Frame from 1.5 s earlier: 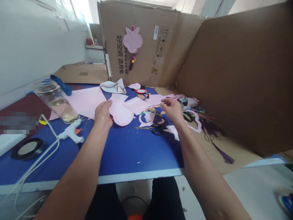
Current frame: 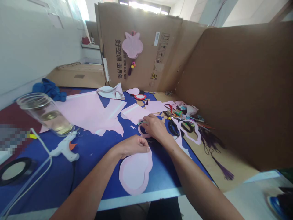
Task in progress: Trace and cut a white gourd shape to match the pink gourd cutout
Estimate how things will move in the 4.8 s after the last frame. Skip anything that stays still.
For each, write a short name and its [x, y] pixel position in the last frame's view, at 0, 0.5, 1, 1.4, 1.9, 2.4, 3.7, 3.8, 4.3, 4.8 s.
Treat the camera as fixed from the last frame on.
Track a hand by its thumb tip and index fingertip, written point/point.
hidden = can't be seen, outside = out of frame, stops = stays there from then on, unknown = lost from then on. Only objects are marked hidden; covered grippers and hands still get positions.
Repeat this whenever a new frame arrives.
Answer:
right hand: [143, 124]/[143, 122] [141, 120]/[141, 121] [143, 119]/[143, 120] [144, 116]/[144, 116] [143, 121]/[143, 123] [139, 121]/[141, 118] [138, 121]/[139, 122] [139, 120]/[139, 121] [138, 121]/[141, 120] [141, 118]/[141, 120]

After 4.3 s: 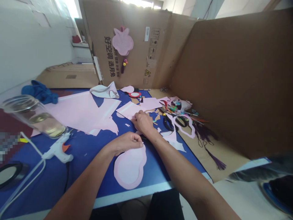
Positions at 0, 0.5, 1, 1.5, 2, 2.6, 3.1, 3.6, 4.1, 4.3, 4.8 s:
pink gourd cutout: [130, 167] [130, 167] [130, 168] [130, 169] [130, 167] [130, 167] [130, 165] [128, 140] [128, 136] stops
pink gourd-shaped outline border: [130, 169] [130, 169] [130, 170] [130, 170] [130, 168] [130, 168] [130, 166] [129, 141] [128, 137] stops
small pink rectangular sheet with white strip: [129, 110] [131, 109] [132, 106] [140, 102] [154, 93] [145, 107] stops
left hand: [144, 147]/[141, 148] [144, 147]/[141, 148] [144, 148]/[141, 149] [144, 148]/[142, 149] [144, 148]/[141, 149] [146, 146]/[141, 147] [146, 145]/[141, 146] [131, 123]/[127, 124] [125, 120]/[121, 122] [124, 116]/[121, 122] [122, 115]/[120, 122]
right hand: [133, 119]/[136, 118] [135, 116]/[135, 118] [144, 109]/[143, 110] [150, 101]/[152, 105] [159, 102]/[162, 104] [140, 110]/[142, 110] [131, 116]/[132, 112] [129, 114]/[130, 120] [127, 127]/[132, 127] stops

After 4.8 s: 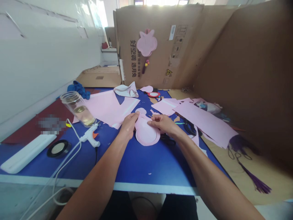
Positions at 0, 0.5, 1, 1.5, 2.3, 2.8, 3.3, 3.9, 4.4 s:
pink gourd cutout: [147, 131] [148, 127] [144, 124] [148, 128] [154, 125] [151, 125] [148, 134] [141, 125] [141, 125]
pink gourd-shaped outline border: [147, 132] [149, 125] [170, 116] hidden hidden hidden hidden [175, 118] [175, 118]
left hand: [142, 112]/[139, 118] [146, 117]/[145, 119] [142, 116]/[141, 117] [147, 119]/[146, 121] [152, 124]/[150, 126] [150, 120]/[148, 121] [149, 121]/[145, 122] [140, 115]/[136, 116] [140, 115]/[136, 116]
right hand: [147, 124]/[153, 124] [152, 118]/[155, 119] [174, 109]/[174, 110] [154, 113]/[154, 112] [160, 110]/[160, 113] [154, 118]/[158, 119] [149, 124]/[154, 124] [182, 109]/[181, 107] [176, 118]/[185, 119]

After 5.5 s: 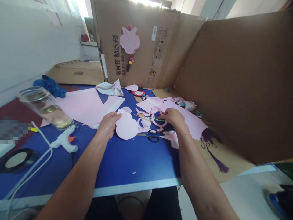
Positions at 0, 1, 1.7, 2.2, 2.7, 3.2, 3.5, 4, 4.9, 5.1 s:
pink gourd cutout: [126, 126] [130, 124] [129, 126] [129, 126] [131, 128] [130, 130] stops
pink gourd-shaped outline border: [158, 117] [131, 123] [129, 125] [129, 126] [131, 128] [130, 130] stops
left hand: [124, 114]/[121, 116] [123, 113]/[122, 116] [125, 113]/[121, 118] [126, 112]/[121, 118] [129, 115]/[127, 118] stops
right hand: [160, 118]/[164, 117] [134, 119]/[139, 120] [132, 122]/[137, 123] [133, 121]/[136, 120] [132, 118]/[136, 120] [131, 120]/[135, 121] [131, 120]/[135, 122] [129, 122]/[135, 124] [133, 119]/[136, 121] [133, 119]/[137, 122]

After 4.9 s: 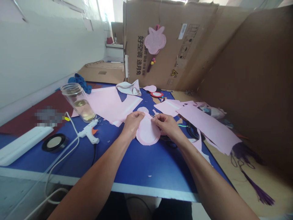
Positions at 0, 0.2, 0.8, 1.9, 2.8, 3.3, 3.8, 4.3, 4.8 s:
left hand: [147, 114]/[145, 116] [149, 115]/[146, 116] [149, 116]/[147, 116] [141, 110]/[137, 112] [142, 111]/[138, 114] [143, 110]/[138, 114] stops
right hand: [152, 119]/[155, 122] [152, 119]/[156, 122] [151, 120]/[155, 122] [153, 117]/[150, 119] [152, 121]/[153, 126] stops

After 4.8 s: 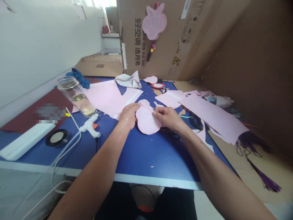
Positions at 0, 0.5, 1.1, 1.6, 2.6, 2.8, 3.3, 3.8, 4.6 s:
pink gourd cutout: [148, 120] [147, 121] [148, 121] [150, 119] [152, 113] stops
pink gourd-shaped outline border: [148, 120] [147, 121] [148, 121] [150, 119] [153, 113] stops
left hand: [143, 104]/[140, 107] [143, 104]/[139, 108] [142, 105]/[140, 108] [145, 105]/[143, 108] [146, 108]/[145, 110] [146, 107]/[143, 110] [146, 106]/[143, 109] stops
right hand: [152, 114]/[155, 118] [152, 114]/[154, 118] [152, 114]/[155, 118] [153, 112]/[156, 116] [158, 108]/[158, 111] stops

